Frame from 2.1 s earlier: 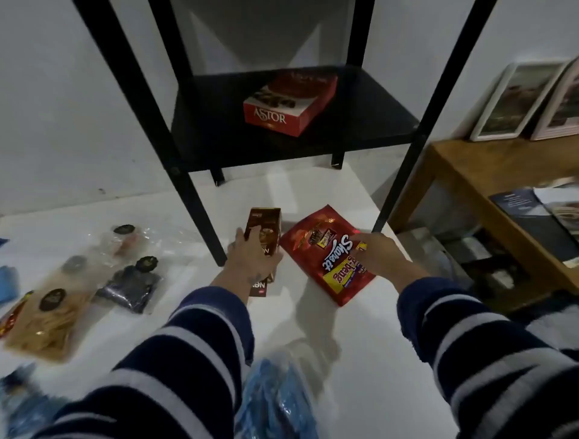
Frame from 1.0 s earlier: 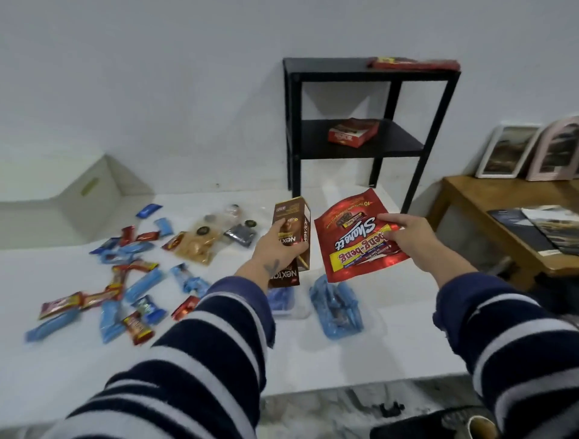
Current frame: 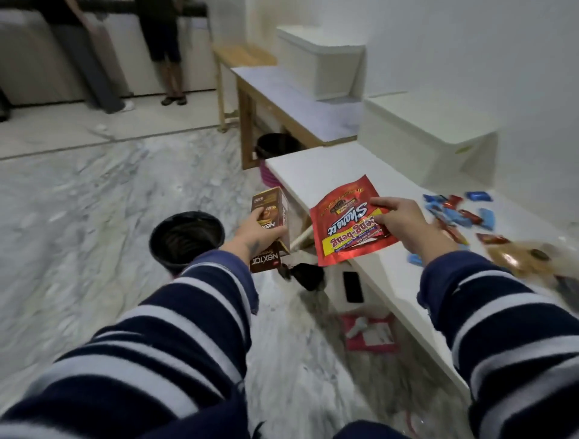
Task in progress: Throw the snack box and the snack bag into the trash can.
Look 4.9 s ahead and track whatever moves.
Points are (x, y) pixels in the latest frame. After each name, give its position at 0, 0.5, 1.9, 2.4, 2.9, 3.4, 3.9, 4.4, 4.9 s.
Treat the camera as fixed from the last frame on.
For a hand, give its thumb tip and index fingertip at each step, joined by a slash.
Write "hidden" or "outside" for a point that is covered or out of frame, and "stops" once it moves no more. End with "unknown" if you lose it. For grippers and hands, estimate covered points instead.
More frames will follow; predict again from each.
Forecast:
brown Nextar snack box: (269, 223) (182, 212) (194, 266) stops
red Beng-Beng Share It bag: (352, 222) (236, 202) (201, 258) stops
left hand: (287, 227)/(264, 207) (190, 199)/(170, 198) (186, 195)/(179, 198) (223, 133)/(228, 126) (314, 183)/(329, 177) (491, 343)/(515, 328) outside outside outside
right hand: (375, 220)/(369, 200) (239, 182)/(234, 171) (197, 196)/(198, 195) (238, 135)/(245, 132) (326, 189)/(344, 188) (554, 405)/outside outside unknown

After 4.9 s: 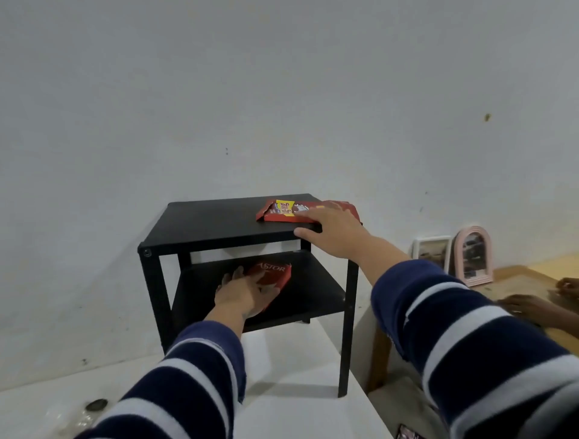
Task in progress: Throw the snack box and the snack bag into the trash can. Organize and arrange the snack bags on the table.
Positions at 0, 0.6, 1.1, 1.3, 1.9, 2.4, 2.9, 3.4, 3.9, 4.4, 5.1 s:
red Astor snack box: (268, 279) (244, 328) outside hidden hidden hidden hidden hidden hidden hidden hidden
red Beng-Beng Share It bag: (306, 211) (289, 214) outside hidden hidden hidden hidden hidden hidden hidden hidden
left hand: (279, 288)/(260, 268) (251, 355)/(232, 322) outside unknown
right hand: (295, 228)/(298, 210) (316, 215)/(285, 157) outside unknown

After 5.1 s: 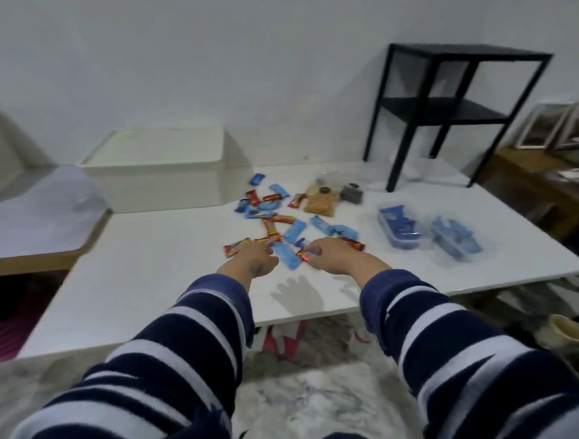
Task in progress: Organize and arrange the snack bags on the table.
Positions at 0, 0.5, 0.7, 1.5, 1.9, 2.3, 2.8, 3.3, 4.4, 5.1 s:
left hand: (277, 254)/(270, 248) (351, 225)/(342, 220) (344, 209)/(336, 205) (332, 210)/(312, 185) (332, 212)/(312, 185) (333, 215)/(314, 188) (333, 215)/(315, 189) (333, 216)/(315, 190) (333, 215)/(314, 190) (326, 174)/(325, 179)
right hand: (309, 257)/(304, 248) (388, 218)/(379, 213) (378, 206)/(370, 202) (340, 175)/(339, 171) (342, 172)/(339, 172) (337, 172)/(336, 175) (330, 172)/(330, 174) (326, 171)/(327, 173) (346, 174)/(336, 177) (331, 174)/(329, 178)

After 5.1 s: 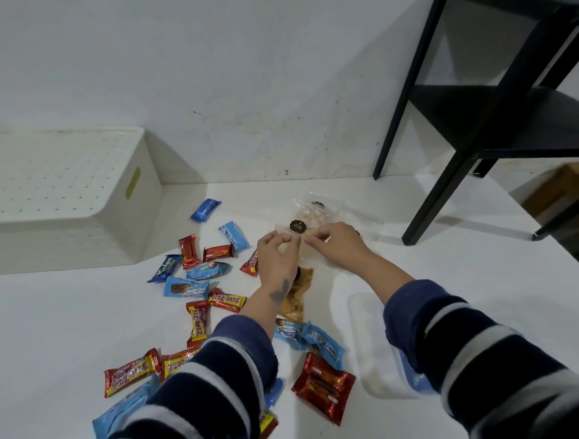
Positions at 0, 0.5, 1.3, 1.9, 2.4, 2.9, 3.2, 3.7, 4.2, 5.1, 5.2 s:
clear bag of orange snack sticks: (295, 288) (290, 283) (274, 222) (229, 174) stops
clear bag of pale nuts: (295, 233) (295, 233) (295, 233) (295, 233) (295, 233) (295, 233) (305, 235) (302, 267) (308, 277) stops
left hand: (299, 235)/(299, 240) (301, 281)/(282, 247) (244, 253)/(236, 232) (246, 249)/(241, 227) (245, 248)/(239, 226) (284, 241)/(271, 217) (317, 253)/(293, 215) (312, 290)/(286, 244) (317, 301)/(292, 254) (320, 303)/(298, 255) (320, 304)/(299, 255)
right hand: (307, 237)/(305, 241) (310, 225)/(307, 234) (290, 207)/(274, 178) (245, 171)/(232, 143) (251, 177)/(238, 164) (314, 198)/(304, 191) (331, 207)/(321, 206) (325, 231)/(321, 229) (333, 245)/(333, 248) (323, 239)/(323, 244) (324, 236)/(322, 241)

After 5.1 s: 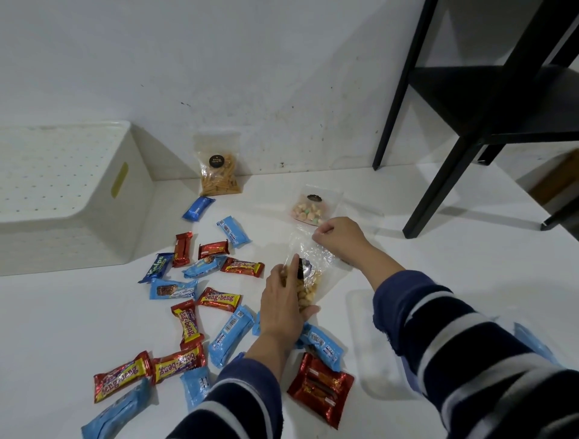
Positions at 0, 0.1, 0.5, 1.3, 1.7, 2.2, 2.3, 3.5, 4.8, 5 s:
clear bag of pale nuts: (308, 276) (308, 276) (310, 275) (312, 276) (308, 270) (303, 278) (305, 278) (296, 216) (252, 176) (252, 176)
left hand: (317, 301)/(293, 252) (317, 302)/(294, 252) (319, 300)/(296, 250) (318, 299)/(302, 249) (316, 291)/(293, 245) (302, 231)/(303, 236) (301, 235)/(306, 238) (280, 244)/(270, 227) (277, 248)/(269, 228) (322, 239)/(306, 221)
right hand: (319, 234)/(319, 240) (320, 231)/(318, 236) (319, 228)/(317, 235) (312, 224)/(305, 225) (334, 236)/(325, 236) (320, 239)/(309, 239) (314, 241)/(309, 242) (318, 211)/(299, 185) (323, 208)/(311, 200) (362, 210)/(359, 199)

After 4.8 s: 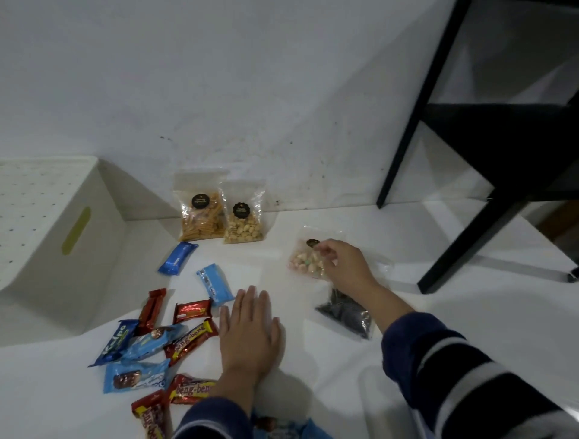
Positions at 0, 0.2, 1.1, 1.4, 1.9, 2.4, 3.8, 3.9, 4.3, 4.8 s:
clear bag of dark seeds: (347, 310) (347, 310) (355, 377) (351, 390) (346, 392) (343, 394) (343, 390) (344, 391) (357, 409) (361, 417)
left hand: (273, 313)/(262, 285) (328, 305)/(308, 278) (347, 389)/(314, 322) (347, 399)/(315, 331) (344, 401)/(315, 332) (342, 401)/(315, 331) (344, 400)/(315, 332) (344, 399)/(316, 331) (339, 315)/(335, 321) (343, 308)/(348, 318)
right hand: (327, 261)/(312, 250) (372, 263)/(368, 248) (375, 300)/(373, 297) (380, 300)/(379, 300) (359, 297)/(359, 293) (339, 293)/(341, 295) (353, 298)/(353, 286) (377, 301)/(366, 297) (373, 305)/(351, 300) (358, 307)/(354, 318)

